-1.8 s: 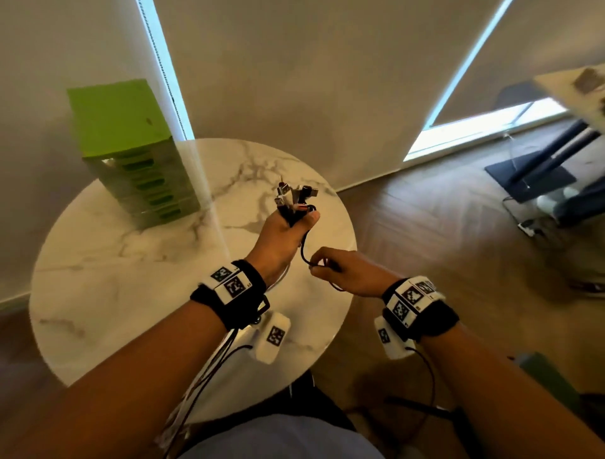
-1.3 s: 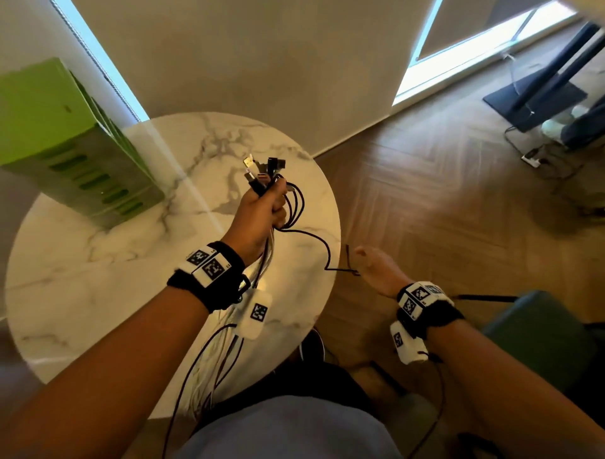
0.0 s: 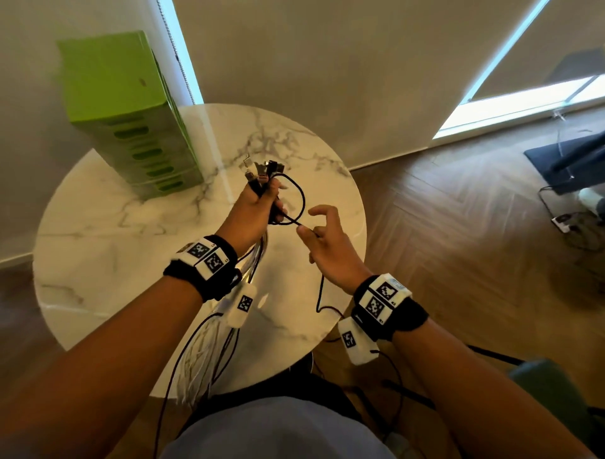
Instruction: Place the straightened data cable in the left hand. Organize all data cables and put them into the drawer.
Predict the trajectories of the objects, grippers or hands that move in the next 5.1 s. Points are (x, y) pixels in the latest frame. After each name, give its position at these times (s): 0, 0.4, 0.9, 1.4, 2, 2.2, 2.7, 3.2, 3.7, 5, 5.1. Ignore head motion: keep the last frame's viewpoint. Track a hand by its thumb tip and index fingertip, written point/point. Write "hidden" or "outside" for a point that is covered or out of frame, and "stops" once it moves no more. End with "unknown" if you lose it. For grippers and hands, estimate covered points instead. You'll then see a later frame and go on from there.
bundle of black and white data cables: (268, 203) (256, 203) (246, 201) (235, 200) (210, 197) (206, 198) (196, 202) (203, 217) (118, 277) outside outside
left hand: (274, 178)/(284, 189) (261, 176)/(263, 192) (256, 175)/(259, 195) (236, 169)/(246, 192) (214, 168)/(222, 189) (200, 168)/(212, 189) (201, 173)/(211, 192) (204, 183)/(202, 198) (134, 249)/(145, 244) outside outside
right hand: (301, 225)/(309, 215) (342, 239)/(344, 243) (275, 237)/(278, 239) (297, 260)/(303, 232) (299, 200)/(300, 211) (314, 256)/(318, 253) (248, 215)/(261, 225) (267, 273)/(268, 233) (142, 298)/(112, 292) outside outside

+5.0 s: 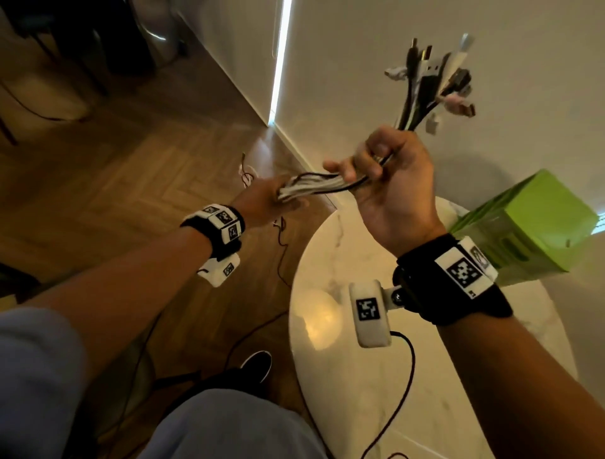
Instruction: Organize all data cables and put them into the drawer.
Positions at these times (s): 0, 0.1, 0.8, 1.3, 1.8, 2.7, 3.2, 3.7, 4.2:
bundle of black and white data cables: (364, 175) (367, 196) (396, 264) (499, 330) (546, 380) (496, 350) (519, 343) (488, 305) (469, 295)
left hand: (303, 198)/(297, 185) (301, 231)/(298, 221) (304, 294)/(300, 274) (459, 356)/(449, 347) (488, 398)/(472, 380) (490, 341)/(493, 317) (485, 325)/(479, 303) (472, 279)/(472, 301) (479, 271)/(488, 278)
right hand: (376, 138)/(384, 157) (386, 153)/(400, 168) (424, 226)/(437, 246) (518, 299)/(519, 319) (578, 331)/(582, 355) (505, 327)/(471, 326) (524, 332)/(506, 341) (496, 305)/(483, 314) (442, 311)/(450, 303)

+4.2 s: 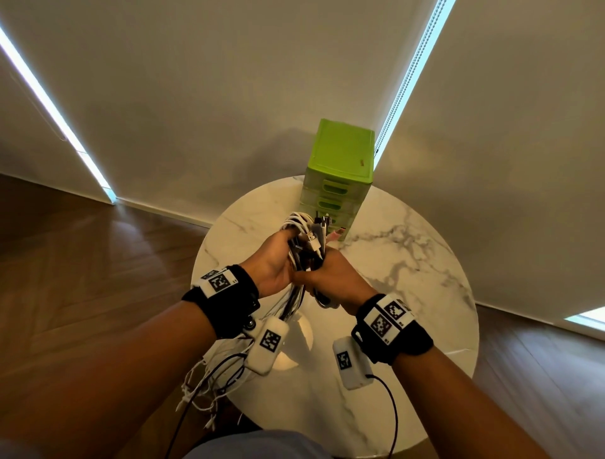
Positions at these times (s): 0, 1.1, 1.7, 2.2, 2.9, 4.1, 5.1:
bundle of black and white data cables: (306, 251) (340, 234) (327, 245) (305, 265) (315, 256) (362, 229) (332, 253)
left hand: (302, 229)/(313, 229) (321, 285)/(310, 303) (274, 286)/(277, 272) (293, 263)/(287, 217) (285, 232)/(293, 241) (319, 257)/(326, 309) (295, 221)/(323, 225)
right hand: (295, 278)/(296, 268) (316, 224)/(313, 238) (307, 243)/(323, 257) (292, 294)/(293, 292) (298, 261)/(300, 270) (336, 232)/(334, 241) (313, 270)/(305, 261)

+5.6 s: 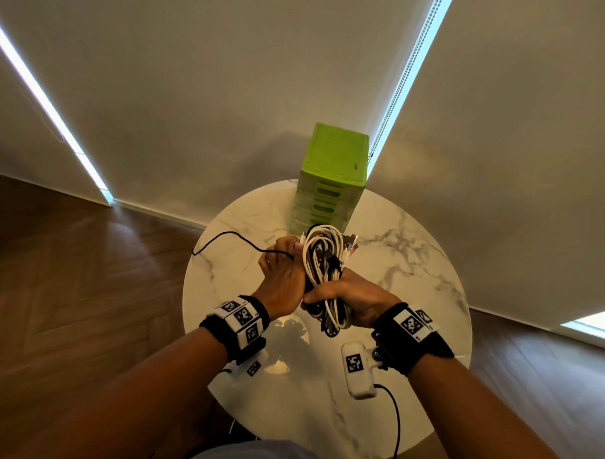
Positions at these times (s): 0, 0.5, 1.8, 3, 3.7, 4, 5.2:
bundle of black and white data cables: (326, 270) (351, 258) (348, 262) (328, 262) (364, 249) (362, 246) (334, 266)
left hand: (299, 249)/(303, 245) (315, 248)/(304, 270) (310, 237)/(317, 243) (306, 226)/(308, 214) (312, 279)/(313, 313) (316, 286)/(289, 302) (311, 208)/(318, 222)
right hand: (304, 299)/(299, 290) (324, 270)/(323, 264) (321, 268)/(321, 270) (302, 282)/(304, 276) (335, 250)/(333, 252) (335, 247)/(331, 253) (311, 282)/(314, 274)

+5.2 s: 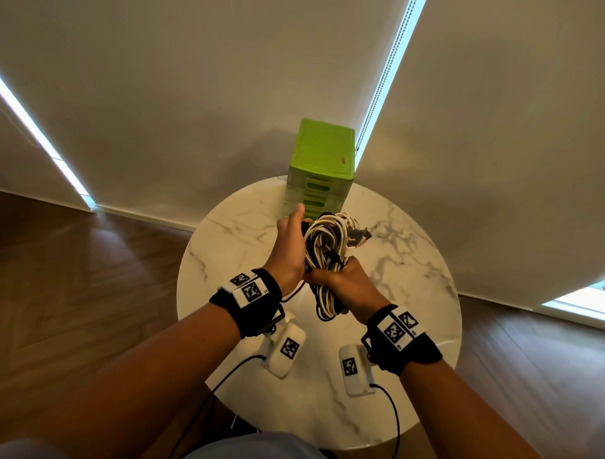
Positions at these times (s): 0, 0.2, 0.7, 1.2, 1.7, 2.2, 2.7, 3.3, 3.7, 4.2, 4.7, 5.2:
bundle of black and white data cables: (328, 257) (340, 255) (349, 248) (328, 262) (335, 263) (361, 243) (368, 250) (349, 268) (318, 245) (295, 239) (295, 245) (296, 251)
clear plastic drawer with green handle: (305, 227) (305, 227) (305, 227) (305, 227) (305, 227) (305, 227) (308, 230) (297, 259) (292, 262) (289, 271) stops
left hand: (303, 201)/(309, 216) (305, 210)/(307, 223) (310, 262)/(311, 272) (312, 267)/(320, 270) (308, 260)/(317, 263) (308, 231)/(310, 230) (310, 233)/(314, 229) (295, 283)/(299, 282) (277, 270)/(276, 267) (272, 270)/(267, 264) (297, 238)/(310, 231) (300, 245)/(316, 236)
right hand: (306, 274)/(308, 267) (319, 269)/(319, 267) (326, 257)/(327, 261) (308, 284)/(309, 268) (317, 278)/(315, 275) (340, 252)/(340, 255) (352, 261)/(352, 263) (334, 281)/(335, 284) (302, 253)/(309, 250) (277, 245)/(286, 246) (281, 247)/(295, 244) (288, 253)/(314, 243)

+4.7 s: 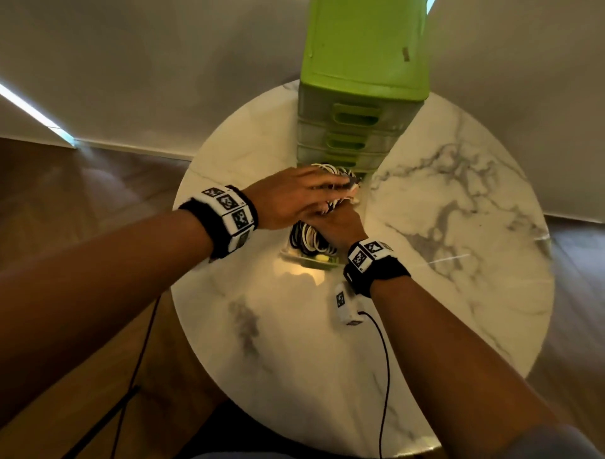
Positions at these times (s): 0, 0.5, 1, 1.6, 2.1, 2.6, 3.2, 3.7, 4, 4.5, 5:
bundle of black and white data cables: (321, 210) (323, 215) (320, 206) (315, 207) (317, 208) (318, 199) (321, 188) (325, 181) stops
clear plastic drawer with green handle: (314, 241) (314, 241) (314, 241) (314, 241) (307, 238) (313, 227) (320, 208) (327, 200) stops
left hand: (325, 206)/(344, 189) (329, 204)/(351, 187) (312, 195)/(319, 179) (306, 196)/(311, 188) (315, 195)/(293, 146) (310, 168)/(298, 136) (307, 156)/(297, 137) (312, 157)/(298, 133) (317, 163)/(298, 134) (325, 159)/(298, 125) (319, 161)/(297, 123)
right hand: (301, 213)/(321, 201) (313, 223)/(349, 200) (325, 218)/(351, 197) (321, 217)/(333, 191) (297, 239)/(322, 193) (320, 252)/(320, 181) (335, 221)/(331, 191) (356, 206)/(339, 177) (352, 211)/(341, 174) (345, 204)/(337, 174) (349, 205)/(342, 173)

